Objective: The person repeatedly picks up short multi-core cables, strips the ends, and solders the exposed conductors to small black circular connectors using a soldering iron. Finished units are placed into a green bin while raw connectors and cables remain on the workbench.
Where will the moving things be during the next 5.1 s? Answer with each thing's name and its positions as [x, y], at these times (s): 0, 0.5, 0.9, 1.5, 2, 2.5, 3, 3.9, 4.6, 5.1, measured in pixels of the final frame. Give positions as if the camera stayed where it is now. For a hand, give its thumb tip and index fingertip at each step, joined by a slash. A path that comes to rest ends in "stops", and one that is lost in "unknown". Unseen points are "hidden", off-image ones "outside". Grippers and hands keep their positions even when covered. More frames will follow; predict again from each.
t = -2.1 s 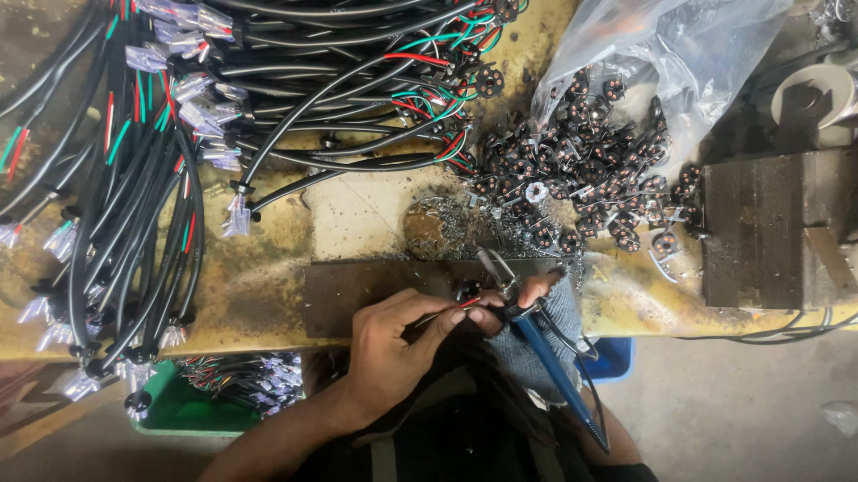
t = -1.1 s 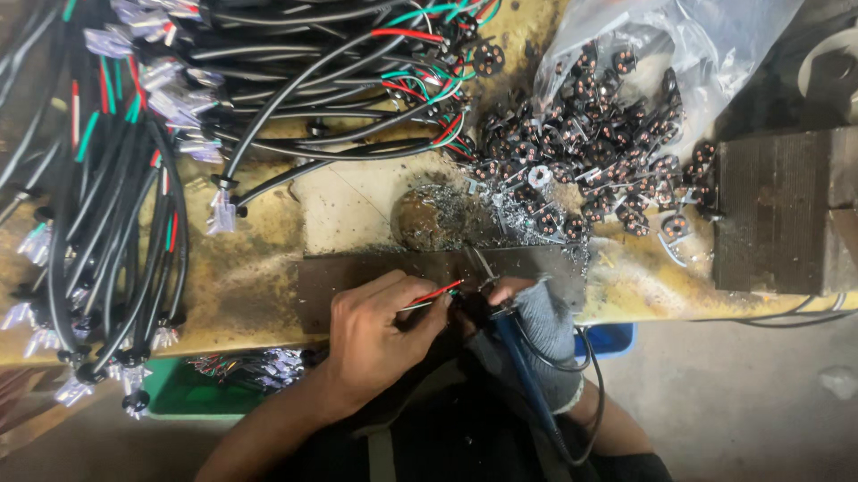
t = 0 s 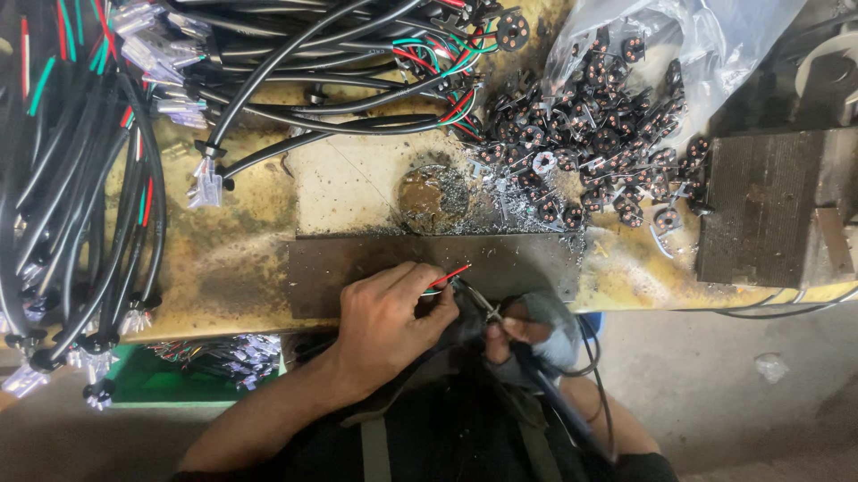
blue-handled soldering iron: [531, 367] [528, 375] [528, 372] [518, 370] [513, 364] [518, 342] [475, 337] [484, 342] [531, 335] [532, 334]
short black multi-core cable: [414, 296] [414, 295] [414, 295] [414, 296] [414, 295] [407, 298] [408, 292] [412, 295] [412, 310] [421, 314]
small black round connector: [454, 284] [454, 284] [454, 284] [454, 284] [454, 284] [454, 284] hidden hidden [448, 262] [469, 279]
left hand: [448, 292]/[438, 281] [449, 290]/[440, 280] [449, 289]/[440, 280] [449, 291]/[439, 282] [449, 292]/[436, 284] [448, 288]/[421, 231] [420, 294]/[401, 226] [429, 283]/[409, 231] [447, 304]/[453, 281] [463, 307]/[460, 294]
right hand: [497, 310]/[509, 323] [505, 329]/[513, 344] [500, 329]/[507, 342] [495, 324]/[486, 329] [465, 327]/[497, 334] [481, 301]/[506, 303] [457, 308]/[441, 306] [451, 295]/[459, 295] [473, 293]/[483, 282] [467, 281]/[496, 282]

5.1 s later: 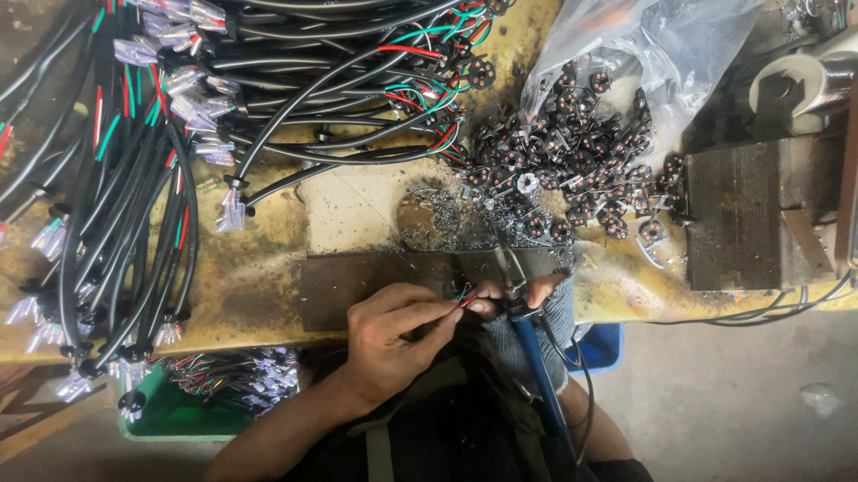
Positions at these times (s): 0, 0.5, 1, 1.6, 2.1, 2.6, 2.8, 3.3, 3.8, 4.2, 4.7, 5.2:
blue-handled soldering iron: [531, 347] [532, 338] [534, 335] [508, 342] [511, 344] [516, 345] [539, 366] [539, 372] [543, 370] [537, 388] [539, 383] [543, 370]
short black multi-core cable: [421, 327] [421, 324] [407, 265] [411, 323] [413, 309] [425, 310] stops
small black round connector: [460, 288] [457, 295] [452, 267] [455, 294] [451, 299] stops
left hand: [455, 314]/[451, 300] [457, 316]/[451, 306] [425, 240]/[413, 252] [442, 302]/[439, 293] [433, 306]/[426, 303] [446, 301]/[437, 298] stops
right hand: [467, 298]/[494, 297] [469, 301]/[497, 293] [475, 302]/[516, 282] [494, 295]/[495, 308] [462, 324]/[489, 300] [473, 319]/[509, 281] [504, 329]/[511, 313] [504, 324]/[507, 324] [504, 322]/[509, 351] [492, 347]/[497, 357] [507, 334]/[511, 336] [499, 350]/[507, 331]

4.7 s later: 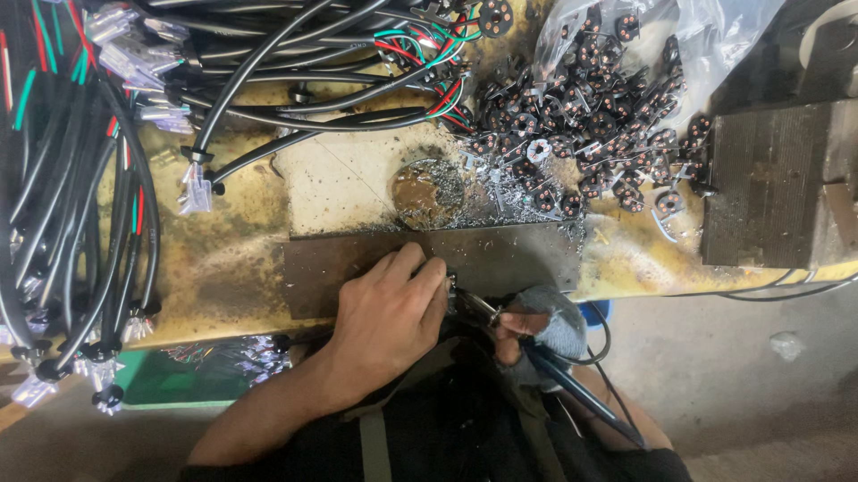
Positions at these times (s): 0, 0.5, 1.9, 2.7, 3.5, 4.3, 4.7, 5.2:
blue-handled soldering iron: [543, 360] [551, 353] [590, 348] [531, 367] [552, 351] [539, 358] [599, 272] [573, 196]
right hand: [510, 310]/[514, 312] [506, 332]/[513, 312] [536, 285]/[533, 286] [496, 317]/[499, 334] [507, 308]/[509, 312] [494, 315]/[490, 330] [581, 222]/[594, 200] [562, 144]/[577, 138]

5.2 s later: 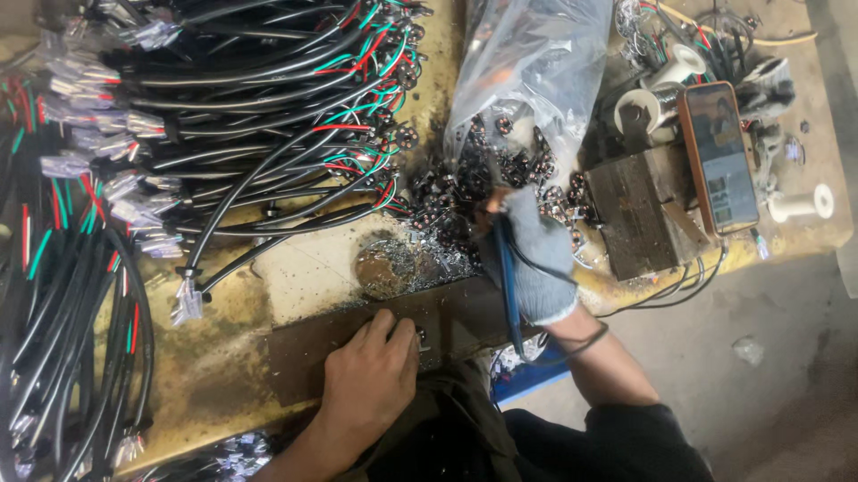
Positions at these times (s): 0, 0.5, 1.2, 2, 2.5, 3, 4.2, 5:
blue-handled soldering iron: [505, 252] [507, 331] [517, 302] [495, 352] [497, 344] [496, 339] [520, 331] [509, 336]
short black multi-core cable: [398, 347] [399, 353] [408, 347] [421, 346] [389, 368] hidden hidden hidden
short black multi-core cable: hidden hidden hidden hidden hidden hidden [435, 340] [416, 352]
small black round connector: [421, 337] [421, 337] [421, 337] [421, 337] [445, 336] hidden hidden hidden
small black round connector: hidden hidden [482, 288] [457, 315] hidden hidden [439, 314] [439, 314]
left hand: [414, 344]/[406, 340] [416, 346]/[409, 336] [426, 342]/[418, 344] [432, 340]/[424, 330] [406, 357]/[396, 336] [87, 309]/[40, 307] [456, 340]/[439, 343] [432, 336]/[425, 325]
right hand: [487, 216]/[496, 210] [493, 311]/[490, 296] [481, 293]/[497, 251] [445, 335]/[472, 314] [452, 333]/[476, 307] [449, 326]/[473, 304] [461, 326]/[490, 294] [449, 330]/[476, 303]

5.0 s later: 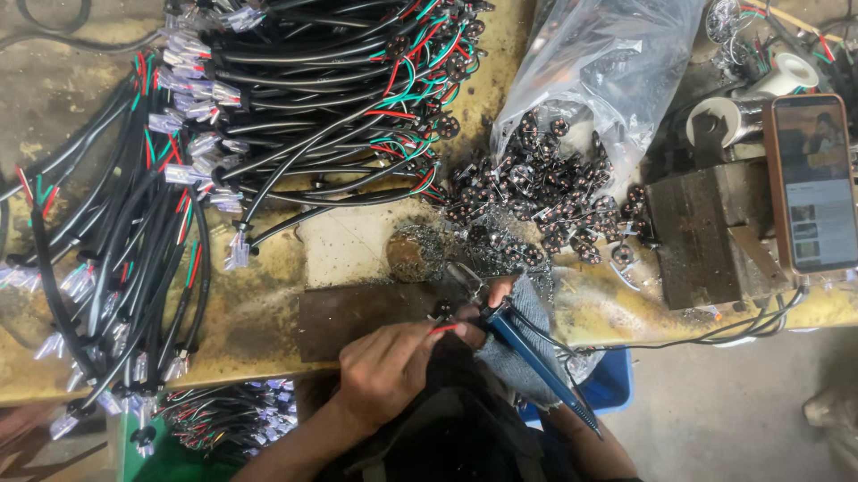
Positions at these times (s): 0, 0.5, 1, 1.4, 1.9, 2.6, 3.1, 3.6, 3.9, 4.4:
blue-handled soldering iron: [520, 345] [519, 350] [524, 344] [512, 343] [494, 344] [510, 400] [539, 388] [533, 403] [535, 396] [521, 406]
short black multi-core cable: [413, 340] [409, 339] [399, 343] [398, 341] [374, 276] [398, 333] stops
left hand: [431, 327]/[426, 315] [438, 319]/[432, 318] [438, 326]/[431, 318] [431, 326]/[421, 319] [403, 266]/[388, 266] [427, 322]/[414, 319] stops
right hand: [459, 329]/[489, 305] [459, 325]/[496, 307] [461, 322]/[500, 299] [458, 319]/[493, 304] [453, 330]/[475, 307] [483, 365]/[484, 369] [494, 347]/[501, 357] [503, 352]/[502, 360] [498, 357]/[500, 362] [489, 362]/[491, 368]

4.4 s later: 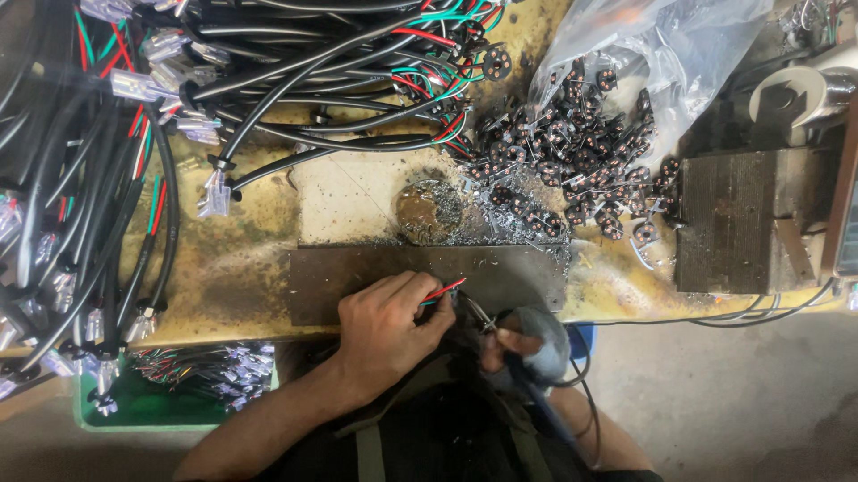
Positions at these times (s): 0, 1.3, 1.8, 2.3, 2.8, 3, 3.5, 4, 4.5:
blue-handled soldering iron: [523, 378] [505, 378] [503, 325] [518, 321] [525, 326] [537, 327] [542, 326] [516, 328] [530, 325]
short black multi-core cable: [417, 305] [418, 306] [421, 303] [409, 306] [407, 309] [418, 322] [428, 328] [400, 285] [408, 263]
left hand: [448, 298]/[434, 295] [449, 300]/[431, 299] [446, 306]/[434, 291] [445, 313]/[442, 295] [446, 304]/[438, 294] [452, 313]/[447, 304] [465, 314]/[463, 305] [431, 263]/[424, 264] [440, 256]/[426, 257]
right hand: [494, 331]/[493, 336] [466, 342]/[468, 334] [459, 299]/[478, 293] [455, 293]/[482, 286] [460, 294]/[500, 281] [464, 300]/[504, 285] [473, 300]/[516, 281] [455, 296]/[493, 284] [469, 300]/[513, 284]

